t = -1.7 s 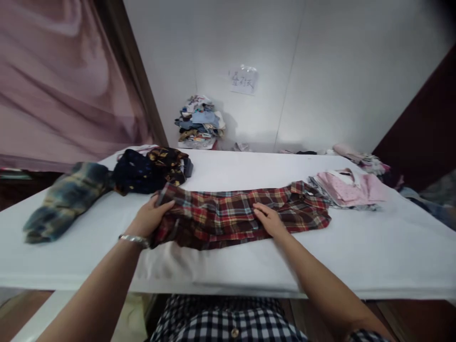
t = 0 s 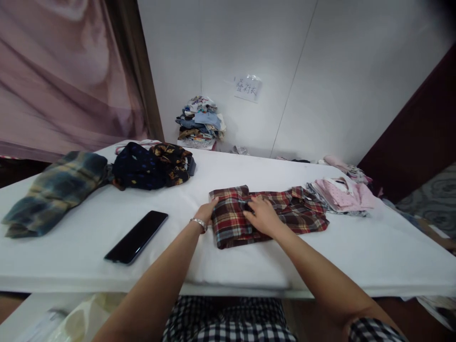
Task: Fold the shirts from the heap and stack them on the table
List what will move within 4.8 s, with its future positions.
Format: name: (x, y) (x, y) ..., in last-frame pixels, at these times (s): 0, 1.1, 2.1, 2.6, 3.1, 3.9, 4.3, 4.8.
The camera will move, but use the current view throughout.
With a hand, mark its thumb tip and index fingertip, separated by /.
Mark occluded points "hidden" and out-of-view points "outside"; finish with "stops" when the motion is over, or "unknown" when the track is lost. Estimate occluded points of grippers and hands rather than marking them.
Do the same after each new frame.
red and brown plaid shirt: (265, 215) (264, 210) (268, 214) (267, 217) (265, 220) (262, 224) stops
left hand: (222, 200)/(221, 205) (242, 192)/(242, 187) (254, 217)/(251, 209) (254, 191)/(251, 186) (261, 194)/(256, 195) (257, 198)/(258, 197) (257, 196)/(258, 195) (256, 200)/(257, 203)
right hand: (243, 211)/(242, 207) (267, 195)/(248, 195) (271, 204)/(270, 197) (298, 235)/(296, 238) (293, 224)/(294, 233) (275, 187)/(272, 187) (267, 194)/(266, 193) (271, 182)/(270, 185)

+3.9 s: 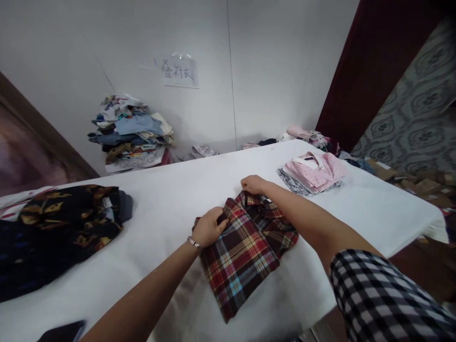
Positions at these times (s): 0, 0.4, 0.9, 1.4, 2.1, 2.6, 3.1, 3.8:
red and brown plaid shirt: (244, 249) (243, 251) (245, 250) (244, 253) (244, 242) (237, 245) (226, 214) (231, 251)
left hand: (227, 220)/(228, 218) (226, 218)/(227, 216) (227, 224)/(229, 227) (227, 226)/(226, 232) (234, 209)/(227, 216) (226, 210)/(226, 215) (195, 245)/(195, 230) (200, 255)/(203, 255)
right hand: (246, 191)/(244, 192) (240, 205)/(238, 204) (240, 188)/(240, 191) (236, 195)/(237, 197) (295, 253)/(291, 262) (259, 249)/(258, 241) (262, 232)/(258, 225) (262, 228)/(261, 211)

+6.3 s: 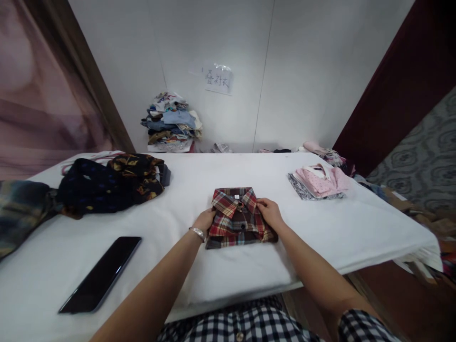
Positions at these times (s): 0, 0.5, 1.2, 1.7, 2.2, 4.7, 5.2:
red and brown plaid shirt: (240, 218) (241, 218) (241, 217) (235, 218) (237, 211) hidden (313, 177)
left hand: (217, 212)/(223, 212) (208, 209)/(209, 213) (223, 218)/(222, 220) (227, 224)/(229, 223) (235, 224)/(230, 217) unknown
right hand: (258, 203)/(254, 202) (273, 212)/(271, 217) (263, 218)/(265, 212) (268, 209)/(267, 206) (278, 235)/(262, 230) unknown

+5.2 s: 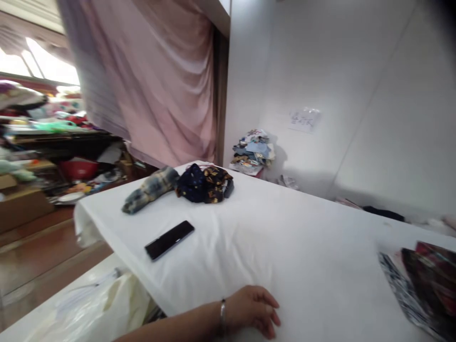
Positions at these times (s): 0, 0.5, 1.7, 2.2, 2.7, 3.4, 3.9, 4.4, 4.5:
grey shirt: (229, 188) (229, 188) hidden (252, 209) (265, 235) (328, 272) (283, 226) (268, 232) (269, 233)
left hand: (270, 317)/(274, 308) (268, 305)/(268, 301) unknown

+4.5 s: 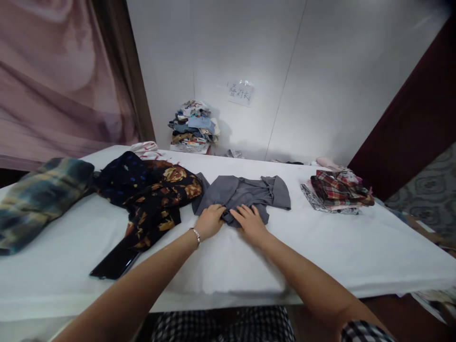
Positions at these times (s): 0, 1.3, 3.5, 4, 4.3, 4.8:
grey shirt: (241, 197) (259, 210) (251, 226) (238, 217) (241, 219) (241, 221)
left hand: (220, 220)/(228, 210) (268, 210)/(265, 198) (222, 237)/(223, 228) (209, 169)/(205, 174) (236, 186)/(235, 183) (208, 232)/(206, 225)

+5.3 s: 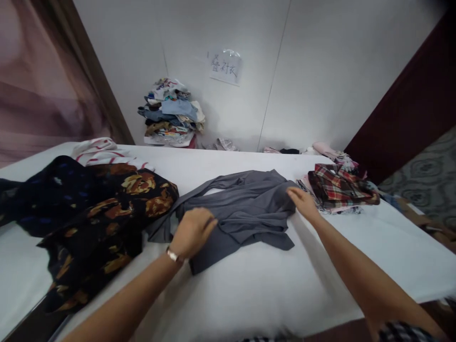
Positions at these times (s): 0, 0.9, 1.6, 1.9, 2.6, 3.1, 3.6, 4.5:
grey shirt: (235, 211) (226, 248) (233, 245) (234, 238) (227, 230) (227, 234) (230, 246) (220, 224)
left hand: (213, 223)/(212, 222) (175, 318)/(182, 313) (190, 260)/(194, 256) (200, 206)/(199, 204) (197, 292)/(201, 278) (185, 310)/(193, 302) (179, 328)/(193, 320) (180, 259)/(174, 238)
right hand: (288, 195)/(286, 191) outside (321, 223)/(318, 220) (291, 239)/(294, 225) (310, 250)/(306, 234) (332, 239)/(320, 226) (393, 266)/(394, 266) (288, 214)/(286, 206)

